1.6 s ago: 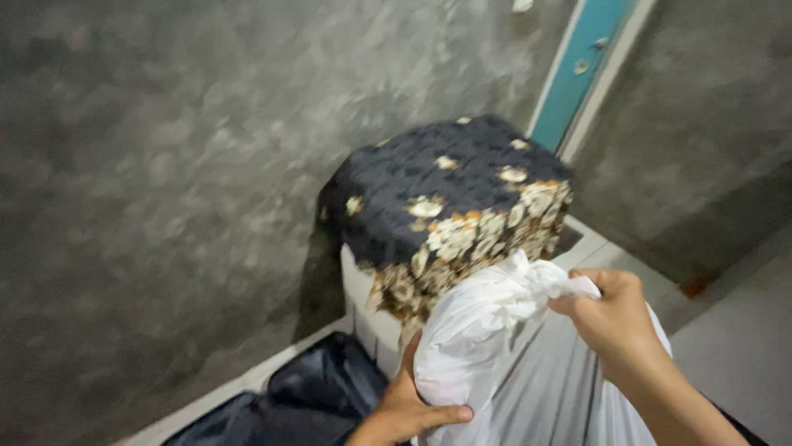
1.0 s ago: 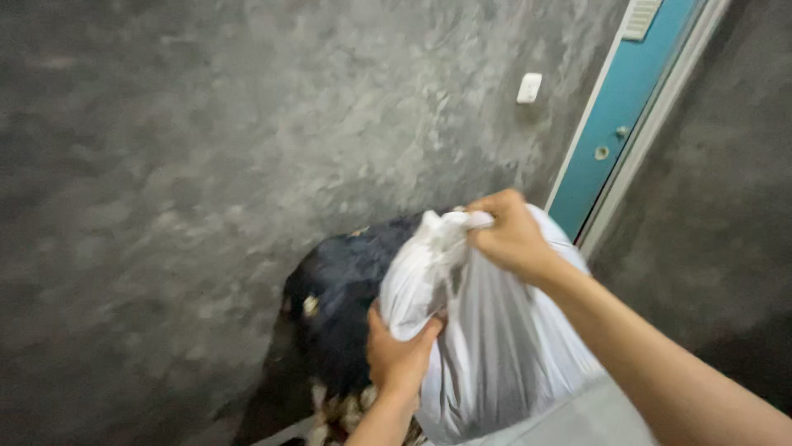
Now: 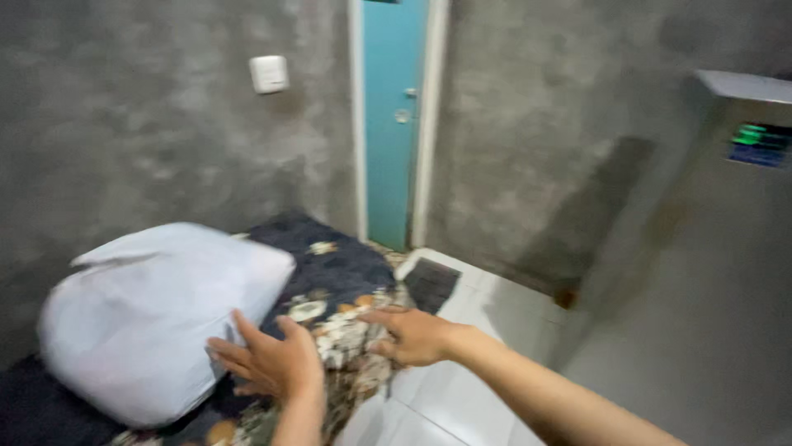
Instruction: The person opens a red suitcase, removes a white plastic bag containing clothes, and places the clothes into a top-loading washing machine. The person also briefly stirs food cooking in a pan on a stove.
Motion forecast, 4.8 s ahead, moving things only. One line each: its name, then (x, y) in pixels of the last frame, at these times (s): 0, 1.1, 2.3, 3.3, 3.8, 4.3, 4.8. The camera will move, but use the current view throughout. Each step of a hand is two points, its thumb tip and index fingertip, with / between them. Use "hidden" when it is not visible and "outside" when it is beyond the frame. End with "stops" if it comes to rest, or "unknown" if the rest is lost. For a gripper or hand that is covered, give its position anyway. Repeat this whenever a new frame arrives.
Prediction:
left hand: (280, 323)/(232, 316) outside outside outside outside outside outside
right hand: (373, 351)/(361, 314) outside outside outside outside outside outside

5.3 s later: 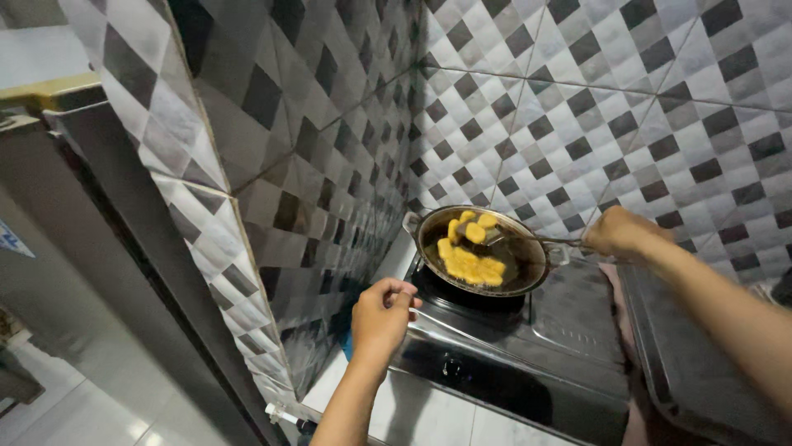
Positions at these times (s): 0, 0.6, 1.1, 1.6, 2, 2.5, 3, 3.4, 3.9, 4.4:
metal spatula: (544, 240) (520, 214) (515, 191) (600, 201) (575, 212) (606, 240) (591, 267) (554, 285) (519, 279) (509, 268)
yellow fried nuggets: (470, 251) (479, 252) (508, 250) (493, 248) (477, 235) (500, 245) (493, 241) (483, 247) (453, 252) (444, 250)
left hand: (409, 291)/(414, 292) (400, 291)/(407, 290) (418, 295)/(424, 296) (417, 294)/(423, 295) (412, 298)/(421, 298) (421, 300)/(428, 301) (415, 299)/(423, 299) (412, 305)/(419, 306) (380, 312)/(388, 313) (368, 309)/(376, 309)
right hand: (587, 243)/(602, 254) (557, 199)/(566, 206) (554, 151)/(557, 159) (647, 153)/(644, 151) (630, 181)/(628, 174) (666, 200)/(665, 198) (637, 272)/(656, 275) (595, 293)/(603, 299) (567, 298)/(564, 292) (557, 284)/(556, 282)

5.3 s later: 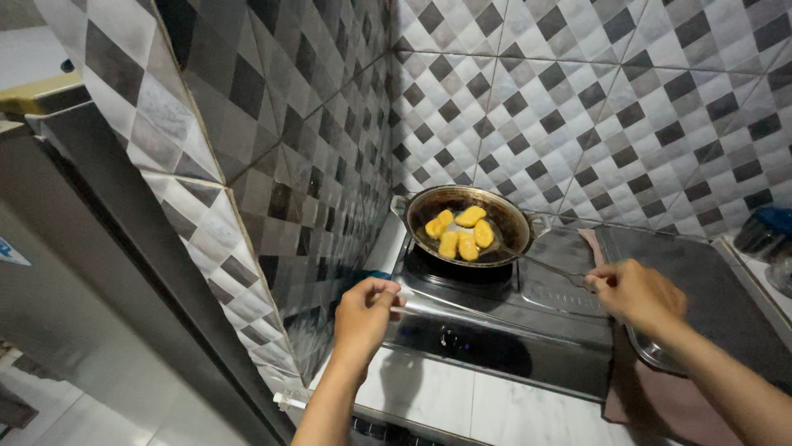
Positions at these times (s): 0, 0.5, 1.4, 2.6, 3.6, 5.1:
metal spatula: (535, 260) (531, 261) (567, 211) (568, 226) (563, 225) (546, 234)
yellow fried nuggets: (460, 233) (462, 240) (473, 233) (486, 240) (486, 244) (465, 249)
left hand: (392, 287)/(398, 291) (383, 288)/(392, 288) (386, 292)/(393, 295) (397, 291)/(404, 296) (393, 295)/(400, 299) (378, 304)/(386, 307)
right hand: (589, 283)/(590, 281) (595, 290)/(596, 279) (640, 219)/(642, 216) (636, 234)/(640, 230) (631, 227)/(634, 228) (618, 232)/(612, 227)

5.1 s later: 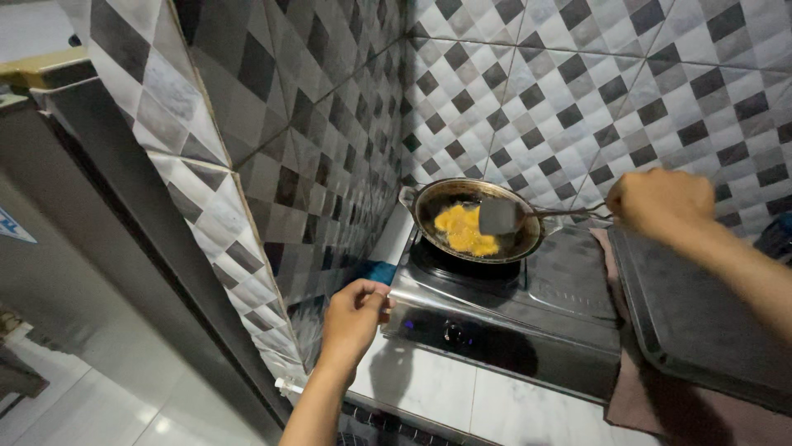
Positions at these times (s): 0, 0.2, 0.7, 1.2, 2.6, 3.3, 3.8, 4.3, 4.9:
metal spatula: (548, 213) (552, 211) (545, 212) (577, 212) (535, 207) (508, 192) (520, 188) (483, 197) (482, 186)
yellow fried nuggets: (465, 230) (471, 231) (494, 238) (483, 225) (460, 212) (434, 184) (440, 201) (412, 209) (413, 208)
left hand: (380, 290)/(387, 292) (382, 290)/(390, 293) (387, 287)/(394, 289) (383, 278)/(392, 280) (379, 279)/(388, 283) (360, 289)/(369, 287) (353, 304)/(361, 302) (342, 303)/(351, 304) (338, 295)/(345, 297)
right hand: (622, 209)/(616, 204) (624, 217)/(624, 212) (613, 216)/(620, 208) (658, 211)/(669, 207) (586, 227)/(582, 214) (559, 207)/(554, 193) (573, 207)/(571, 188) (529, 211)/(527, 200) (526, 204)/(518, 191)

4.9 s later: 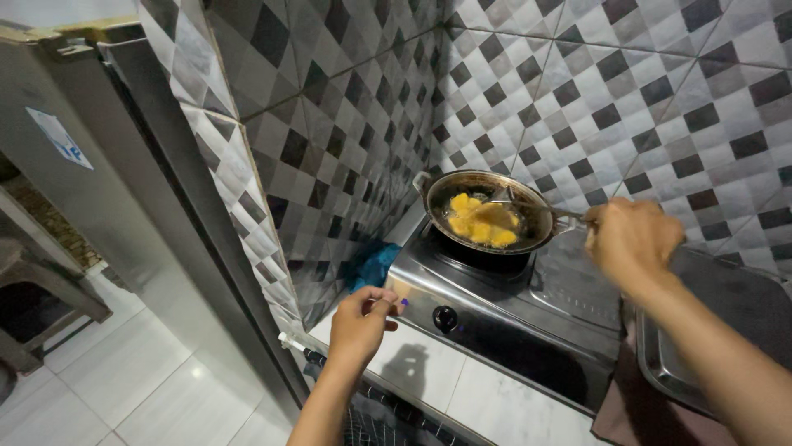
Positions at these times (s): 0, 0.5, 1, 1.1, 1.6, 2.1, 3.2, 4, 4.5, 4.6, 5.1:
metal spatula: (549, 208) (583, 221) (543, 240) (533, 238) (442, 216) hidden hidden hidden hidden hidden hidden
yellow fried nuggets: (481, 221) (500, 222) (493, 223) (493, 223) (493, 223) hidden hidden hidden hidden hidden hidden
left hand: (391, 293)/(397, 296) (399, 294)/(408, 295) (408, 285)/(417, 289) (401, 290)/(411, 293) (285, 300)/(297, 297) outside outside outside outside outside outside
right hand: (594, 233)/(587, 219) (630, 245)/(630, 232) (578, 283)/(579, 272) (570, 284)/(569, 272) (376, 264)/(375, 258) outside outside outside outside outside outside

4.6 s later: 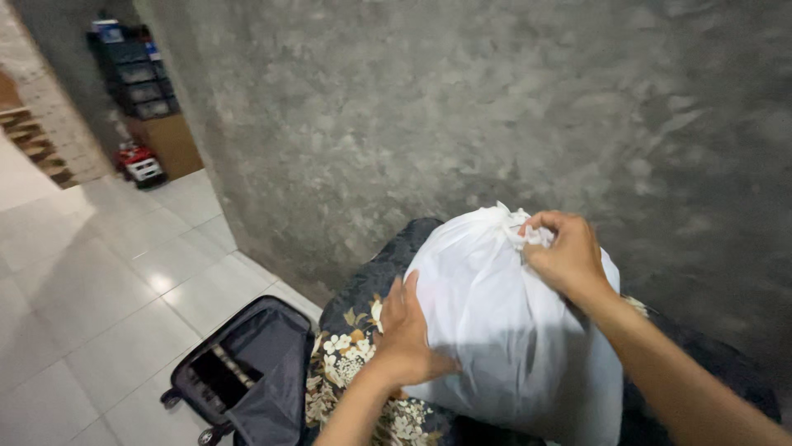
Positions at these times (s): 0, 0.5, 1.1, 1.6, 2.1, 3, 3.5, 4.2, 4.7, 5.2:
white plastic bag of clothes: (514, 320) (473, 370) (479, 378) (491, 384) (481, 396) (482, 396) (483, 397) (483, 393) (486, 392) (471, 393)
left hand: (463, 365)/(418, 263) (482, 290)/(476, 278) (474, 297)/(477, 288) (492, 295)/(486, 291) (477, 267)/(486, 269) (498, 295)/(489, 284) (482, 282)/(487, 282) (490, 294)/(491, 283) (495, 308)/(487, 289) (497, 289)/(488, 279)
right hand: (530, 246)/(524, 233) (524, 306)/(517, 311) (495, 284)/(498, 281) (507, 281)/(500, 288) (483, 296)/(487, 282) (529, 259)/(525, 261) (494, 299)/(500, 290) (505, 294)/(513, 290) (509, 269)/(507, 277) (524, 254)/(516, 258)

